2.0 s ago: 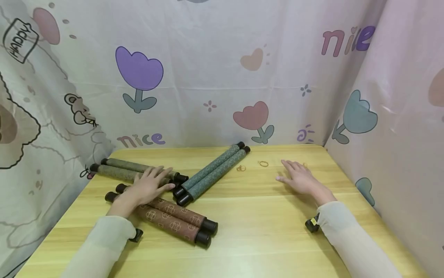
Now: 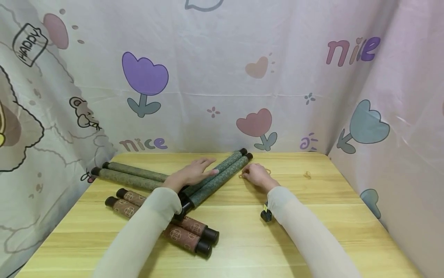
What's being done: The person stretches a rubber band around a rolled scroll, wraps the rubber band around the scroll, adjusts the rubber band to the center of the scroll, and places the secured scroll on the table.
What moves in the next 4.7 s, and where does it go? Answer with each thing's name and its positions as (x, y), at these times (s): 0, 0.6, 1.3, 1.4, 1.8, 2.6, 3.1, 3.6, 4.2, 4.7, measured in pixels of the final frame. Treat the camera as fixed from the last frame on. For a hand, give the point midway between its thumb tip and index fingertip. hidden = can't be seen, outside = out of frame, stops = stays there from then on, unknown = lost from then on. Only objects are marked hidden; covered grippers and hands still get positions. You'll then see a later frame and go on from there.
left hand: (212, 166) (217, 163) (228, 169) (229, 171) (234, 179) (233, 183) (230, 183) (226, 180) (223, 180) (218, 181)

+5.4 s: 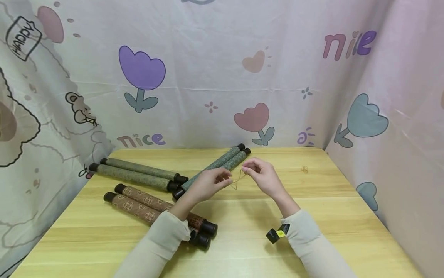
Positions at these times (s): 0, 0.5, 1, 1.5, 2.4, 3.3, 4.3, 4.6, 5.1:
yellow rubber band: (237, 179) (231, 190) (235, 185) (239, 177) (247, 172) (263, 173) stops
left hand: (228, 181) (233, 183) (229, 183) (226, 184) (223, 185) (226, 174) (220, 161) (220, 161) (221, 166)
right hand: (239, 169) (229, 177) (233, 182) (246, 169) (264, 160) (257, 162) (262, 164) stops

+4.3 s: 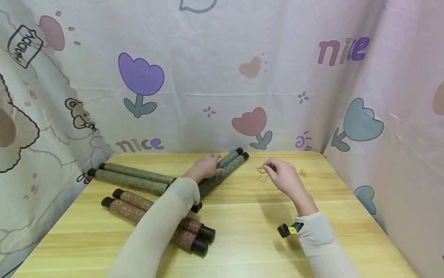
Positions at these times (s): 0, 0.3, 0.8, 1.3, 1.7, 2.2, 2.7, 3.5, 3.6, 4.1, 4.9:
blue-green patterned scroll: (212, 178) (212, 177) (212, 176) (212, 176) (216, 172) (217, 167) (219, 162) (214, 163) (214, 164) (212, 173) (211, 182)
left hand: (218, 164) (218, 165) (219, 170) (220, 170) (224, 164) (228, 158) (233, 154) (226, 159) (226, 161) (225, 171) (220, 183)

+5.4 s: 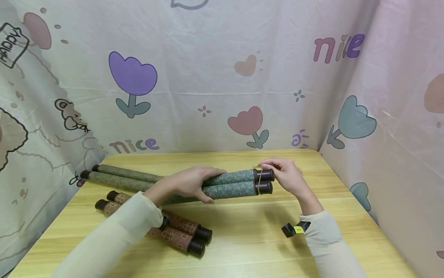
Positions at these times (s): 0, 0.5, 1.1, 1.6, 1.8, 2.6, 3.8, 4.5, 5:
blue-green patterned scroll: (207, 188) (208, 195) (204, 197) (200, 185) (199, 183) (203, 176) (204, 167) (197, 167) (191, 179)
yellow rubber band: (260, 181) (264, 196) (262, 199) (258, 182) (259, 179) (262, 167) (260, 153) (246, 143) (247, 161)
left hand: (216, 188) (219, 200) (219, 205) (217, 187) (214, 184) (213, 178) (212, 166) (206, 162) (204, 176)
right hand: (257, 167) (257, 171) (258, 168) (257, 165) (260, 164) (266, 161) (259, 162) (253, 165) (257, 161)

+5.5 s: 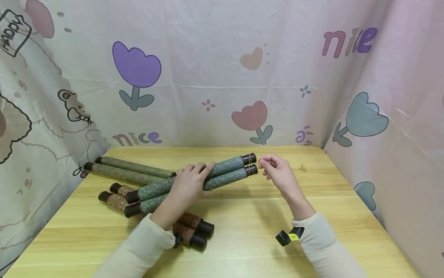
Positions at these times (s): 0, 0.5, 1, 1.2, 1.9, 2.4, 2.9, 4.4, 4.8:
blue-green patterned scroll: (194, 183) (198, 187) (201, 191) (200, 192) (206, 190) (202, 178) (200, 177) (196, 186) (199, 191)
yellow rubber band: (252, 164) (254, 167) (255, 168) (254, 168) (247, 170) (246, 156) (244, 156) (246, 177) (246, 186)
left hand: (209, 179) (213, 184) (217, 187) (217, 187) (220, 185) (210, 174) (208, 172) (211, 186) (214, 191)
right hand: (256, 162) (253, 166) (251, 170) (252, 168) (240, 175) (244, 170) (236, 172) (244, 176) (243, 185)

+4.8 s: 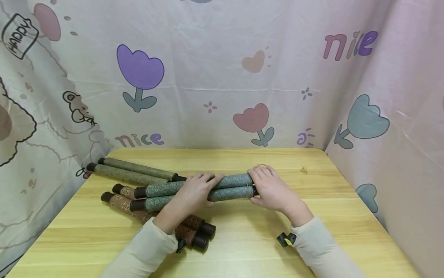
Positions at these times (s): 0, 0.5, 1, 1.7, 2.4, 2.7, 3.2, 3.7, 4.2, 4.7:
blue-green patterned scroll: (201, 192) (203, 194) (208, 198) (217, 191) (222, 190) stops
yellow rubber band: (248, 187) (248, 189) hidden hidden hidden hidden (264, 186) (264, 187) (263, 188) hidden
left hand: (215, 192) (216, 195) (218, 199) (210, 195) (197, 193) stops
right hand: (244, 186) (240, 192) (235, 200) (246, 192) (252, 192) (251, 190) (257, 188) (248, 192) (253, 191) (249, 192)

